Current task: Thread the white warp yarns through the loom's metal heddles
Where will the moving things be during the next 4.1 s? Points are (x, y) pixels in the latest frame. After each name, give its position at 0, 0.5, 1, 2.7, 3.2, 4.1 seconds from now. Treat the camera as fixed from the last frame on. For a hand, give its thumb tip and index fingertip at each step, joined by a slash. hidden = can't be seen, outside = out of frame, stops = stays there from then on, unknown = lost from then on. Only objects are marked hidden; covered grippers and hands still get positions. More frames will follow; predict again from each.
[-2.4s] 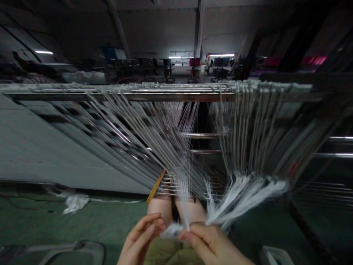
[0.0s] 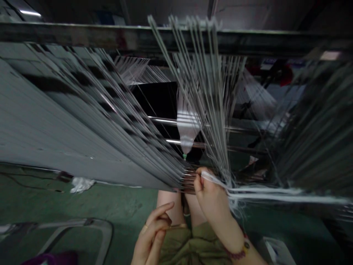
flat wooden threading stick: (171, 222) (191, 217) (209, 221) hidden (208, 210) (166, 219)
bundle of white warp yarns: (242, 193) (244, 194) (247, 195) (249, 198) (247, 197) (251, 198)
left hand: (162, 230)/(172, 233) (172, 219)/(178, 217) (186, 221)/(195, 221) unknown
right hand: (200, 176)/(197, 173) (199, 176)/(197, 175) (204, 175)/(200, 176) (207, 184)/(199, 180) (207, 182)/(199, 178) (214, 185)/(203, 176)

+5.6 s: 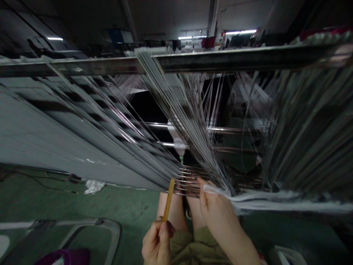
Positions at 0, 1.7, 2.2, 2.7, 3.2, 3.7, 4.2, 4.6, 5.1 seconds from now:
flat wooden threading stick: (168, 201) hidden hidden hidden hidden hidden hidden (167, 188) (167, 188)
bundle of white warp yarns: (243, 200) hidden hidden (236, 127) (273, 137) (262, 131) (256, 122) (263, 150) (269, 155)
bunch of metal heddles: (178, 114) (164, 121) (167, 130) (164, 130) (163, 124) (163, 116) (168, 117) (161, 115) (158, 107)
left hand: (165, 224)/(171, 235) (165, 93)/(163, 99) (170, 99)/(159, 95) (162, 94)/(152, 86) (169, 89)/(160, 89) (169, 91)/(160, 85) (160, 90)/(164, 87) (166, 88)/(161, 85) (172, 91)/(165, 87)

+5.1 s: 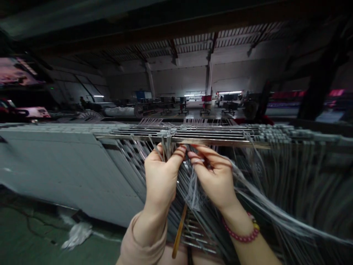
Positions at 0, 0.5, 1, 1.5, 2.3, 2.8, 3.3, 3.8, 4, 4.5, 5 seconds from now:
bundle of white warp yarns: (251, 191) (250, 194) (253, 198) (259, 198) (259, 200) (278, 211) (279, 208) (259, 206) (257, 204) (259, 204) (270, 224)
right hand: (192, 155)/(187, 149) (192, 154)/(190, 148) (195, 153)/(192, 148) (197, 150)/(196, 153) (195, 153)/(190, 144) (198, 152)/(194, 153) (191, 149)/(183, 129) (199, 157)/(192, 154) (199, 158)/(191, 151) (197, 160)/(191, 150) (207, 175)/(204, 153)

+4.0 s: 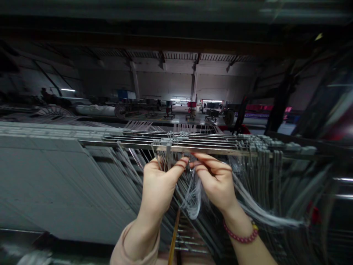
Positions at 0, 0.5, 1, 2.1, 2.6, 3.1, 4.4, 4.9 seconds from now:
bundle of white warp yarns: (248, 202) (250, 203) (258, 218) hidden hidden hidden (278, 227) (280, 228)
bunch of metal heddles: (171, 158) (171, 158) (169, 161) (177, 164) (176, 165) (176, 165) (181, 159) (183, 160)
left hand: (188, 157)/(186, 154) (189, 157)/(185, 154) (188, 158)/(185, 156) (209, 163)/(203, 164) unknown
right hand: (197, 165)/(190, 158) (196, 166)/(191, 157) (205, 180)/(202, 160) unknown

